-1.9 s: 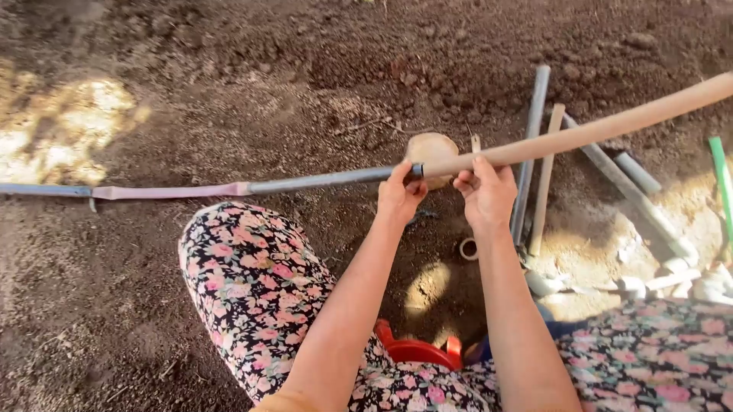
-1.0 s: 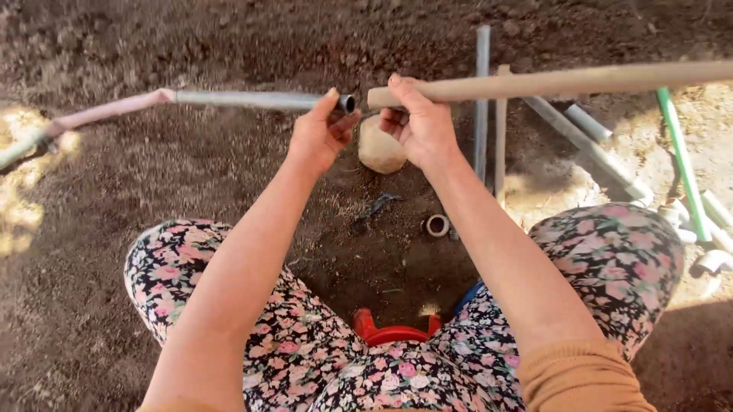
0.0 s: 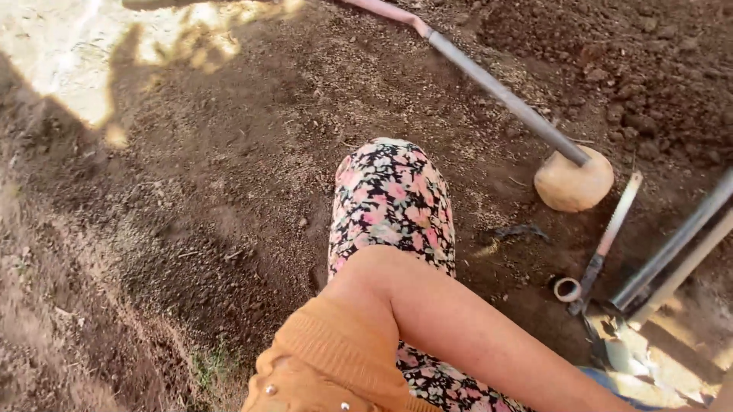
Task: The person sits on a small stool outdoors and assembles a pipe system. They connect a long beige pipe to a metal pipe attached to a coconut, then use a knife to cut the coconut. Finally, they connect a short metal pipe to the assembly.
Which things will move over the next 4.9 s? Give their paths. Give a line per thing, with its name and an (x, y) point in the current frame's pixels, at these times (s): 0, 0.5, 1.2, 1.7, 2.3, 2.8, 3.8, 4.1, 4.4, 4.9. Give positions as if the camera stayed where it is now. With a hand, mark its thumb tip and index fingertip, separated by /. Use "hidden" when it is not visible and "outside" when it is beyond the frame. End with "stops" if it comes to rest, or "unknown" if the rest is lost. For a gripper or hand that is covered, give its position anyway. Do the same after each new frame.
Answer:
long beige pipe: outside outside outside outside (560, 48) outside outside outside outside outside
gray pipe and pink hose assembly: (433, 37) (433, 37) (433, 37) (433, 37) (433, 37) (440, 33) (434, 63) (435, 67) (423, 65) (417, 68)

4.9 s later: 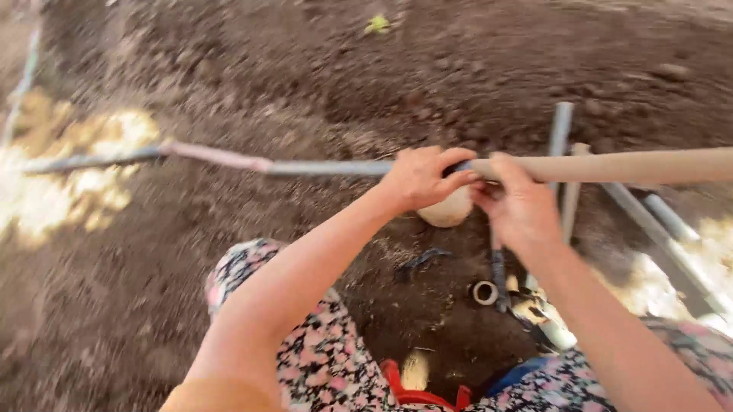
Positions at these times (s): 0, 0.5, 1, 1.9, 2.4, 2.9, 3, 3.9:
long beige pipe: (624, 167) (638, 149) (675, 138) (684, 144) (674, 139) (703, 127) (707, 123) outside
gray pipe and pink hose assembly: (270, 167) (274, 163) (275, 160) (277, 161) (276, 159) (284, 157) (289, 155) (293, 158)
right hand: (487, 155)/(493, 159) (489, 153)/(495, 158) (481, 155)/(489, 146) (481, 164)/(482, 159) (485, 165)/(482, 156) (483, 163)/(482, 157) (480, 163)/(480, 153) (482, 171)/(489, 152)

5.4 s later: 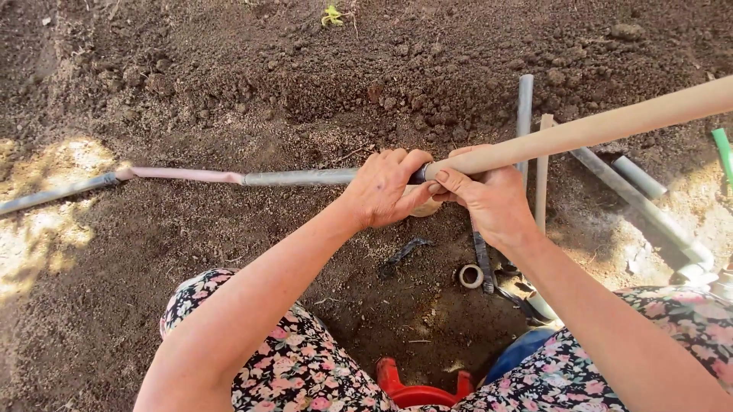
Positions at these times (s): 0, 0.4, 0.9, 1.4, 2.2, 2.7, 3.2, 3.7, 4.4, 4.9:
long beige pipe: (596, 129) (586, 132) (600, 142) (608, 152) (613, 143) (598, 132) (602, 134) (614, 161) (619, 155) (642, 158)
gray pipe and pink hose assembly: (245, 179) (243, 178) (240, 185) (242, 183) (243, 185) (233, 186) (245, 181) (245, 184) (251, 184) (254, 183)
left hand: (436, 186)/(431, 160) (425, 190)/(424, 161) (423, 191)/(421, 164) (427, 196)/(427, 163) (435, 190)/(434, 163) (432, 186)/(431, 161) (437, 208)/(429, 166) (429, 200)/(420, 173) (422, 203)/(423, 174) (420, 201)/(424, 173)
right hand: (434, 170)/(443, 155) (430, 171)/(441, 155) (433, 170)/(444, 157) (430, 175)/(444, 166) (430, 176)/(445, 164) (453, 169)/(452, 150) (443, 183)/(449, 162) (440, 180)/(449, 166) (433, 179)/(445, 166) (432, 183)/(444, 169)

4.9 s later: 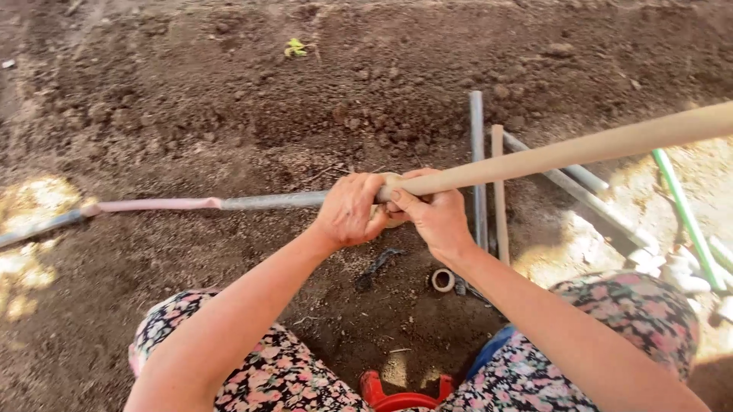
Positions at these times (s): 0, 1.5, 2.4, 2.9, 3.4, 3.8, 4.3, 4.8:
long beige pipe: (561, 153) (541, 147) (576, 129) (592, 163) (613, 200) (614, 234) (616, 275) (615, 274)
gray pipe and pink hose assembly: (223, 204) (224, 206) (238, 194) (238, 198) (250, 196) (250, 199) (251, 205) (253, 209)
left hand: (384, 209)/(385, 184) (401, 219)/(396, 194) (388, 209)/(386, 192) (395, 213)/(390, 196) (396, 196)/(394, 171) (374, 217)/(369, 194) (381, 227)/(375, 204) (379, 231)/(373, 209)
right hand: (390, 190)/(400, 177) (385, 200)/(395, 197) (420, 170)/(425, 177) (481, 214)/(483, 223) (523, 218)/(538, 214) (481, 251)/(487, 234) (485, 278)/(483, 256) (484, 278)/(484, 257)

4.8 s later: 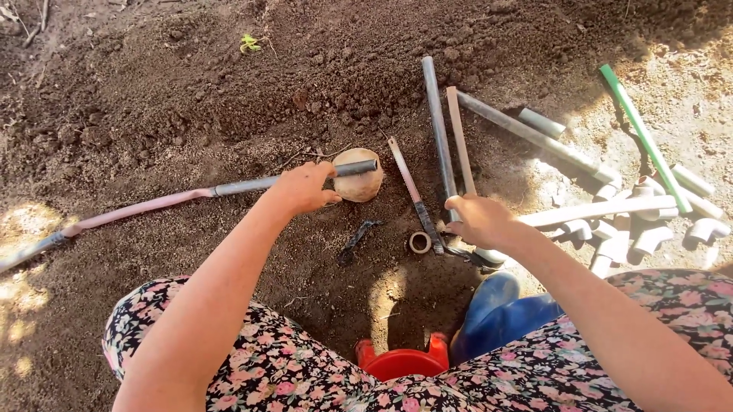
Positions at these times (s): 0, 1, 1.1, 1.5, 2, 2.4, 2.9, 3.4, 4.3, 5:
pink saw-blade knife with black handle: (415, 196) (415, 196) (415, 196) (409, 180) (407, 178) (407, 177) (393, 159) (374, 160) (366, 140) (370, 146)
left hand: (341, 198)/(334, 178) (355, 183)/(350, 174) (355, 181)/(348, 172) (367, 165)/(358, 155) (370, 155)/(361, 149) (373, 160)/(365, 152) (374, 156)/(367, 150) stops
right hand: (449, 229)/(448, 209) (453, 251)/(450, 235) (455, 253)/(452, 241) (416, 222)/(421, 214) (421, 224)/(434, 219) (420, 224)/(431, 218) (406, 203)/(413, 194) (397, 211)/(397, 202) (389, 190)/(386, 185) (394, 197)/(394, 192)

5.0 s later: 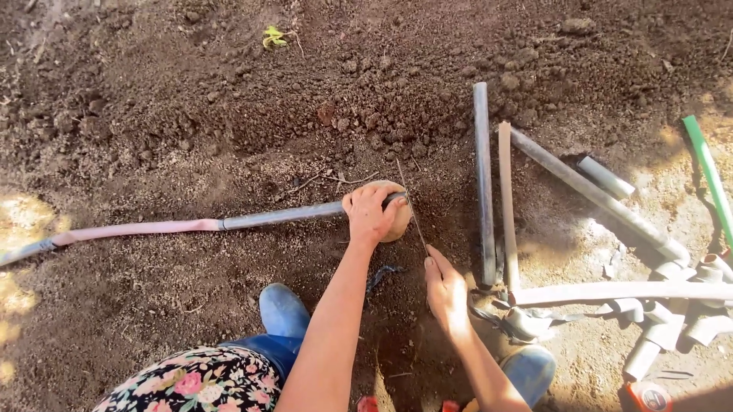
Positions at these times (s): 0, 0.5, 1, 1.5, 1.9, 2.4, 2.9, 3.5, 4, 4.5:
pink saw-blade knife with black handle: (416, 220) (416, 228) (413, 220) (416, 226) (414, 220) (414, 215) (414, 215) (414, 209) (410, 201) (426, 214)
right hand: (428, 260)/(428, 248) (430, 273)/(428, 259) (429, 266)/(426, 256) (432, 275)/(429, 262) (430, 265)/(426, 253) (427, 257)/(424, 247) (427, 255)/(423, 245) (423, 247)/(421, 237) (425, 237)/(422, 228) (437, 255)/(436, 245)

